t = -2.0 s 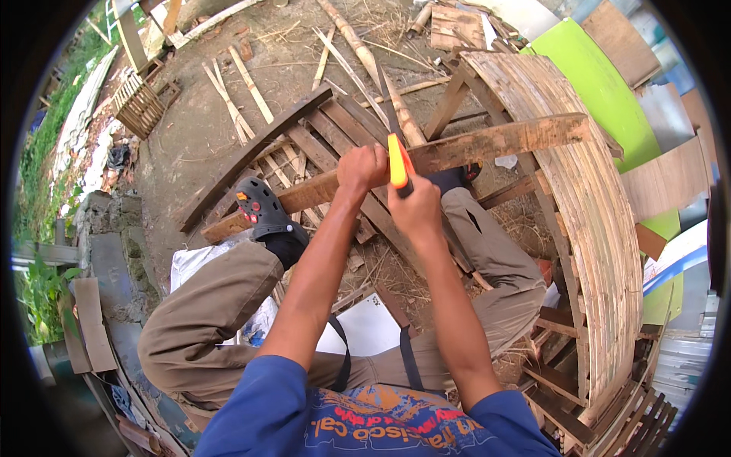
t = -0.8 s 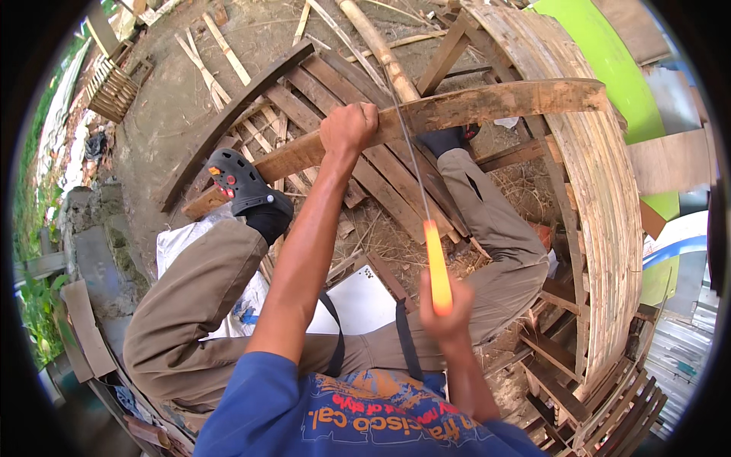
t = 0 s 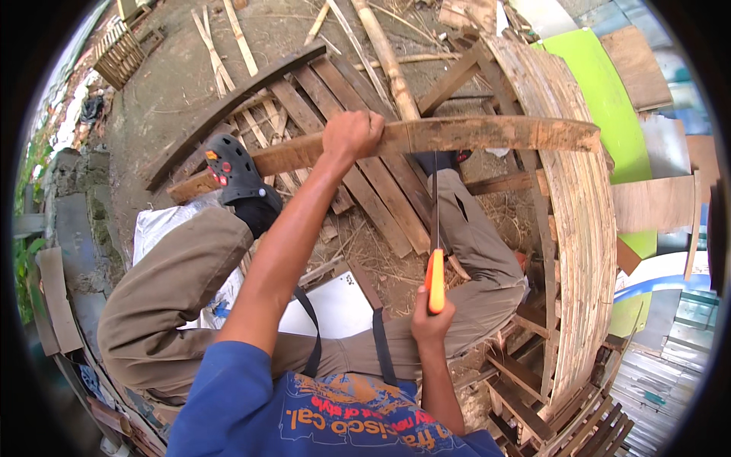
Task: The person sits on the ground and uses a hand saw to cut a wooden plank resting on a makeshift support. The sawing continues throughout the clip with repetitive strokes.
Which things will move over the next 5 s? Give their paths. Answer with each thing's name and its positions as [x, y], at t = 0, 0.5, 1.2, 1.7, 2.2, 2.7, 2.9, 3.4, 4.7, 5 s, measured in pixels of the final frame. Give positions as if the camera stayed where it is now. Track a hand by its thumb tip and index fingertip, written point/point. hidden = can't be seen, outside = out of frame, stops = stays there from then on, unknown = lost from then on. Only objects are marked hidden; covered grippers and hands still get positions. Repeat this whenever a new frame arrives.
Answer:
hand saw with orange-yellow handle: [437, 249] [427, 323] [426, 253] [428, 256] [415, 236] [407, 129] [405, 156] [425, 211] [405, 159] [405, 164]
left hand: [377, 117]/[361, 134] [386, 116]/[366, 133] [381, 109]/[365, 116] [385, 111]/[370, 116] [381, 112]/[366, 120] [384, 112]/[369, 122] [379, 108]/[362, 118] [382, 109]/[366, 121] [377, 107]/[361, 122] [369, 98]/[355, 122]
right hand: [419, 288]/[418, 300] [416, 370]/[412, 379] [413, 293]/[419, 305] [415, 298]/[416, 306] [404, 277]/[408, 288] [395, 177]/[402, 185] [394, 211]/[399, 216] [410, 256]/[413, 272] [392, 197]/[399, 209] [398, 210]/[402, 219]

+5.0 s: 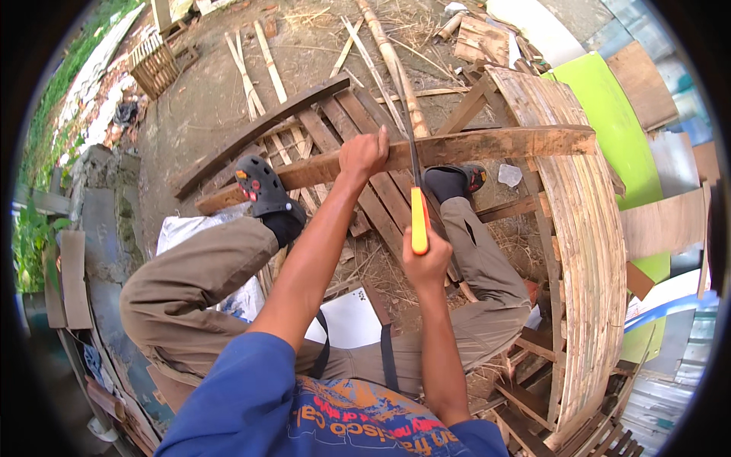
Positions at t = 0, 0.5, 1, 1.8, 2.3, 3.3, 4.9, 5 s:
hand saw with orange-yellow handle: [416, 189] [421, 192] [425, 290] [424, 298] [414, 158] [412, 198] [411, 285] [413, 287]
left hand: [386, 129]/[374, 151] [384, 134]/[378, 155] [384, 135]/[374, 154] [385, 132]/[376, 150] [387, 129]/[376, 148] [382, 132]/[374, 148] [371, 185]/[380, 157] [373, 186]/[381, 157]
right hand: [408, 230]/[412, 239] [412, 247]/[416, 253] [411, 332]/[414, 340] [409, 338]/[413, 341] [405, 206]/[413, 215] [400, 237]/[403, 246] [401, 322]/[403, 325] [401, 322]/[404, 325]

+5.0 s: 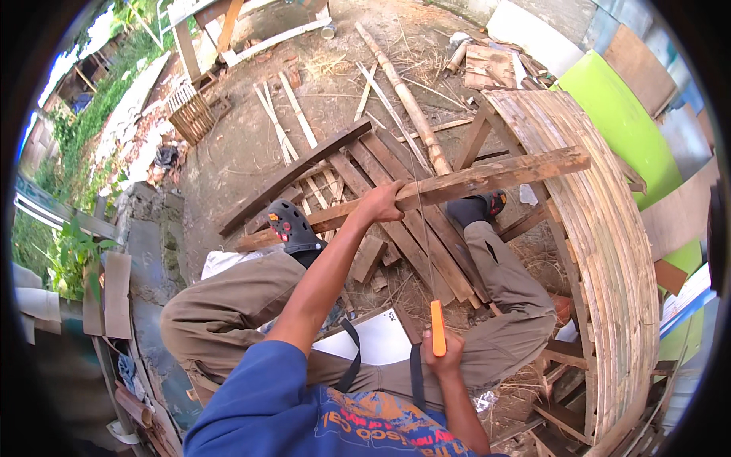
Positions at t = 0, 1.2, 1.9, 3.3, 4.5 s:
hand saw with orange-yellow handle: [435, 299] [459, 307] [453, 218] [445, 184] [462, 211]
long brown wooden plank: [417, 194] [437, 190] [430, 183] [428, 176] [425, 195]
left hand: [395, 212]/[401, 186] [421, 206]/[423, 182] [421, 203]/[423, 183] [420, 194]/[422, 171] [427, 208]/[426, 181]
right hand: [425, 333]/[428, 336] [449, 344]/[451, 346] [448, 261]/[453, 273] [443, 231]/[448, 241] [453, 250]/[456, 259]

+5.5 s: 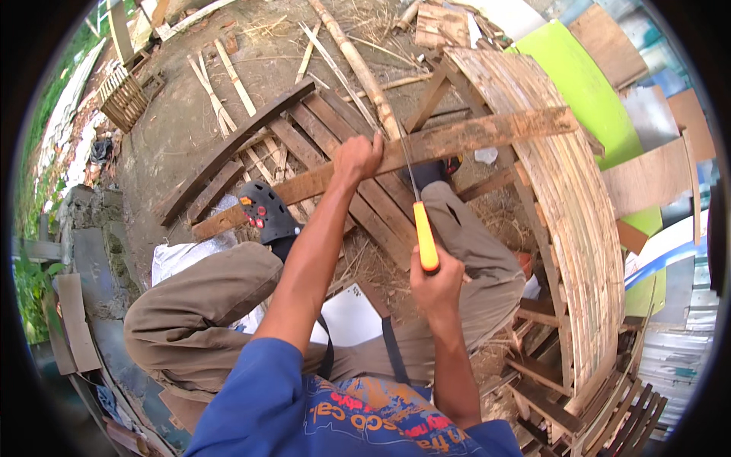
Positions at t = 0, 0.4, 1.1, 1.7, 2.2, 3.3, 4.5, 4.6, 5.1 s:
hand saw with orange-yellow handle: [418, 203] [429, 270] [426, 232] [410, 166] [427, 276] [420, 264] [441, 284] [443, 288] [428, 225]
left hand: [379, 133]/[364, 154] [373, 140]/[361, 158] [371, 144]/[362, 159] [379, 141]/[368, 153] [368, 169]/[364, 140] [384, 141]/[363, 154] [382, 132]/[372, 148] stops
right hand: [413, 258]/[421, 266] [420, 302]/[423, 303] [417, 270]/[420, 279] [411, 205]/[416, 213] [416, 310]/[418, 316] [409, 300]/[412, 305] [430, 320]/[430, 328] [432, 318]/[432, 324] [420, 273]/[424, 280]

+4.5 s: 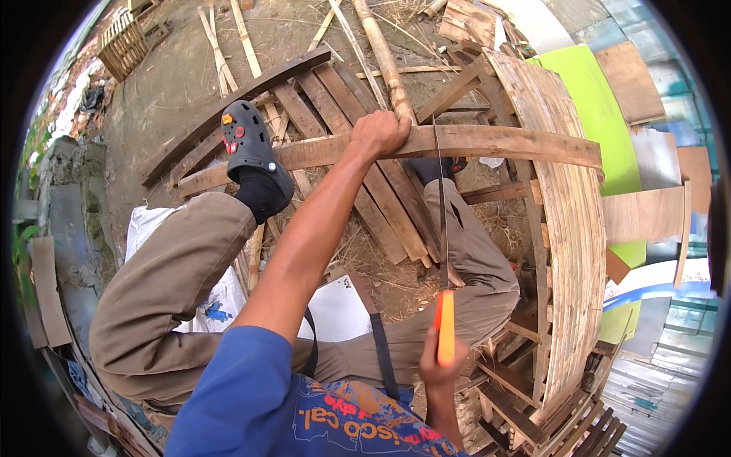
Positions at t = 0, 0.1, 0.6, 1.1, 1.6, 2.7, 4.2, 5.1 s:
hand saw with orange-yellow handle: [445, 289] [449, 295] [444, 227] [445, 135] [445, 266] [429, 262] [437, 239] [441, 254]
long brown wooden plank: [400, 142] [403, 143] [408, 139] [407, 135] [398, 141] [413, 130] [411, 116] [414, 119]
left hand: [405, 117]/[389, 131] [406, 119]/[391, 133] [403, 116]/[385, 128] [400, 116]/[385, 129] [407, 117]/[388, 131] [387, 146]/[400, 118] [410, 135]/[389, 117] [410, 137]/[393, 122]
right hand: [430, 325]/[428, 332] [434, 323]/[432, 329] [428, 276]/[430, 283] [440, 181]/[441, 193] [431, 298]/[430, 296] [415, 298]/[414, 302] [407, 296]/[424, 288] [428, 286]/[429, 291]

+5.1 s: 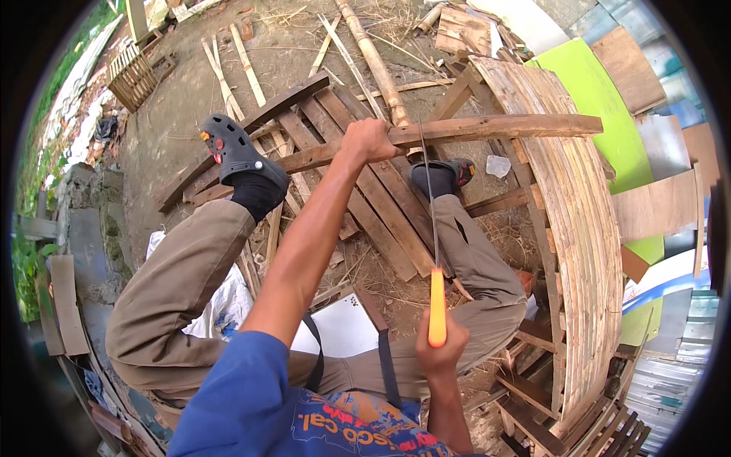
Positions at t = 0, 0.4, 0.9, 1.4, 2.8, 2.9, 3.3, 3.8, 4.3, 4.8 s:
hand saw with orange-yellow handle: [436, 267] [423, 174] [419, 190] [416, 193] [427, 224] [427, 260] [423, 202] [418, 181] [417, 136] [421, 242]
long brown wooden plank: [405, 136] [408, 133] [404, 145] [412, 156] [400, 161] [403, 163] [408, 162] [406, 152] stops
left hand: [403, 154]/[386, 141] [401, 153]/[383, 140] [396, 165]/[377, 155] [400, 172]/[391, 167] [391, 141]/[375, 156] [391, 141]/[376, 155] [387, 140]/[375, 151] [384, 138]/[370, 145] [389, 138]/[379, 149] [386, 140]/[371, 151]
right hand: [425, 300]/[427, 305] [417, 219]/[422, 221] [413, 235]/[419, 237] [402, 246]/[410, 249] [417, 274]/[421, 279] [415, 301]/[420, 303] [414, 258]/[418, 264] [407, 238]/[414, 243] [406, 193]/[412, 196] [409, 302]/[414, 303]

